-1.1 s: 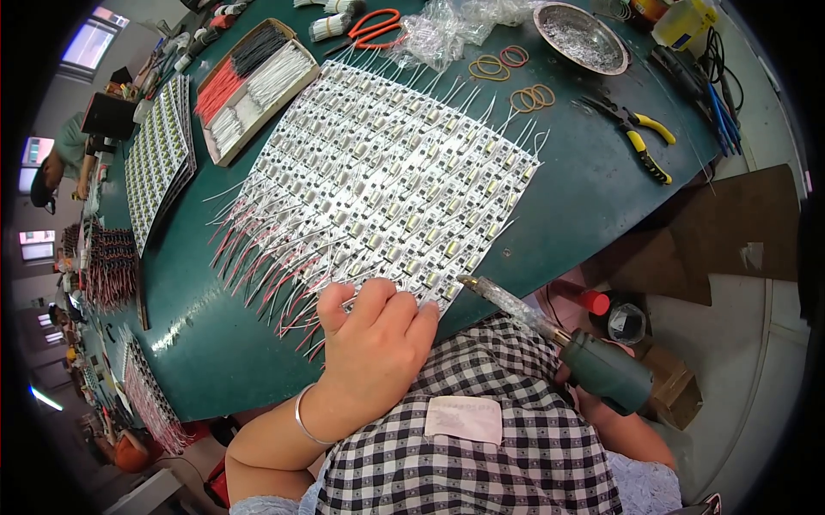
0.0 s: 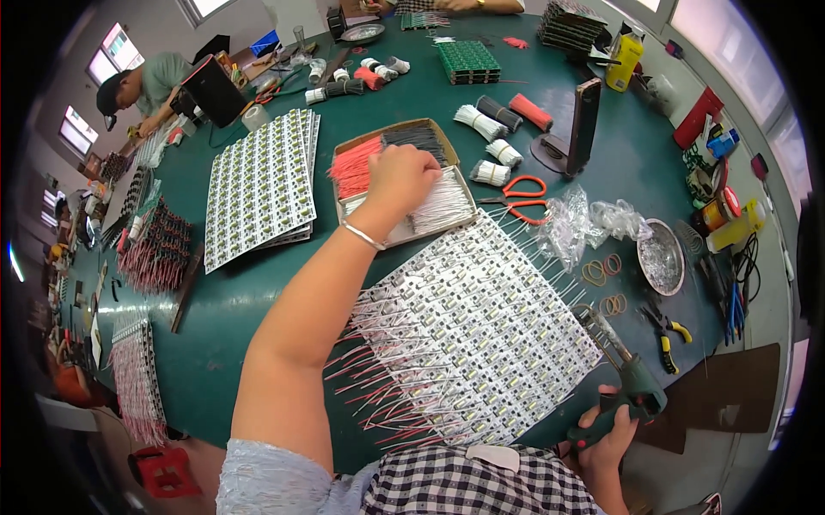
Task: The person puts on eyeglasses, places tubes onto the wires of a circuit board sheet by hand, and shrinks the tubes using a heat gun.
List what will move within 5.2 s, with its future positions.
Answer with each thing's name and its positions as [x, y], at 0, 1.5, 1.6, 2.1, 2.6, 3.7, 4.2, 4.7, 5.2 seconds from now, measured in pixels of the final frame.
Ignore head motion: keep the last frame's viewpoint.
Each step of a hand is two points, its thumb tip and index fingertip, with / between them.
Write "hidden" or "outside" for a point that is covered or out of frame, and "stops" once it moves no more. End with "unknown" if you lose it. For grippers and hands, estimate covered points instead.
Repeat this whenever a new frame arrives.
green soldering gun: [634, 379] [641, 378] [641, 377] [642, 376] [644, 365] [501, 344] [582, 336] [585, 325] [508, 354]
small bunch of red wires: hidden hidden hidden [328, 160] [292, 247] [452, 383] [372, 298] [388, 282] [389, 296]
left hand: [430, 171]/[430, 171] [365, 151]/[360, 149] [365, 149]/[360, 147] [327, 154]/[331, 143] [300, 250]/[305, 238] [446, 383]/[454, 389] [374, 307]/[385, 298] [368, 286]/[378, 283] [374, 301]/[382, 298]
right hand: [626, 406]/[625, 384] [630, 406]/[627, 383] [630, 406]/[627, 383] [630, 402]/[626, 379] [634, 392]/[631, 368] [487, 392]/[474, 344] [567, 385]/[565, 324] [575, 362]/[571, 327] [487, 395]/[485, 375]

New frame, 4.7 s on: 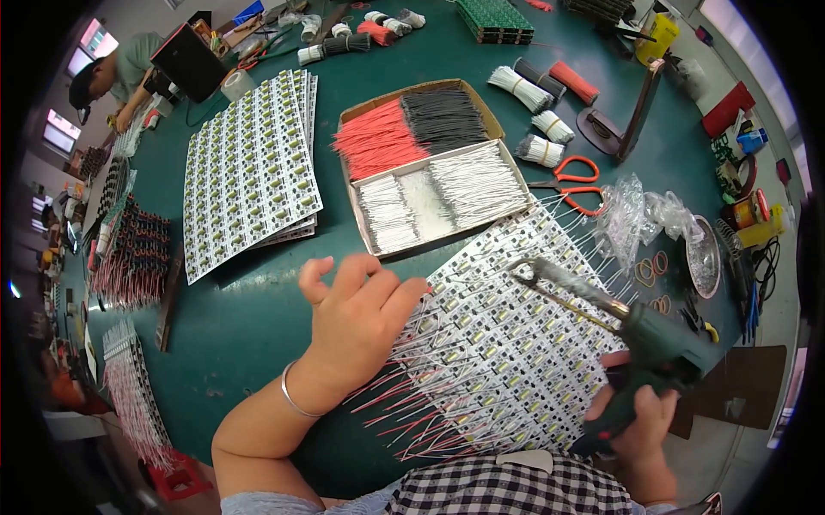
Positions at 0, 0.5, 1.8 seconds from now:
green soldering gun: [655, 342] [563, 366] [583, 378]
small bunch of red wires: [427, 290] [426, 307] [427, 308]
left hand: [400, 297]/[414, 292] [408, 312]/[417, 309] [407, 317]/[417, 311]
right hand: [649, 387]/[634, 340] [539, 412]/[538, 391] [553, 417]/[549, 397]

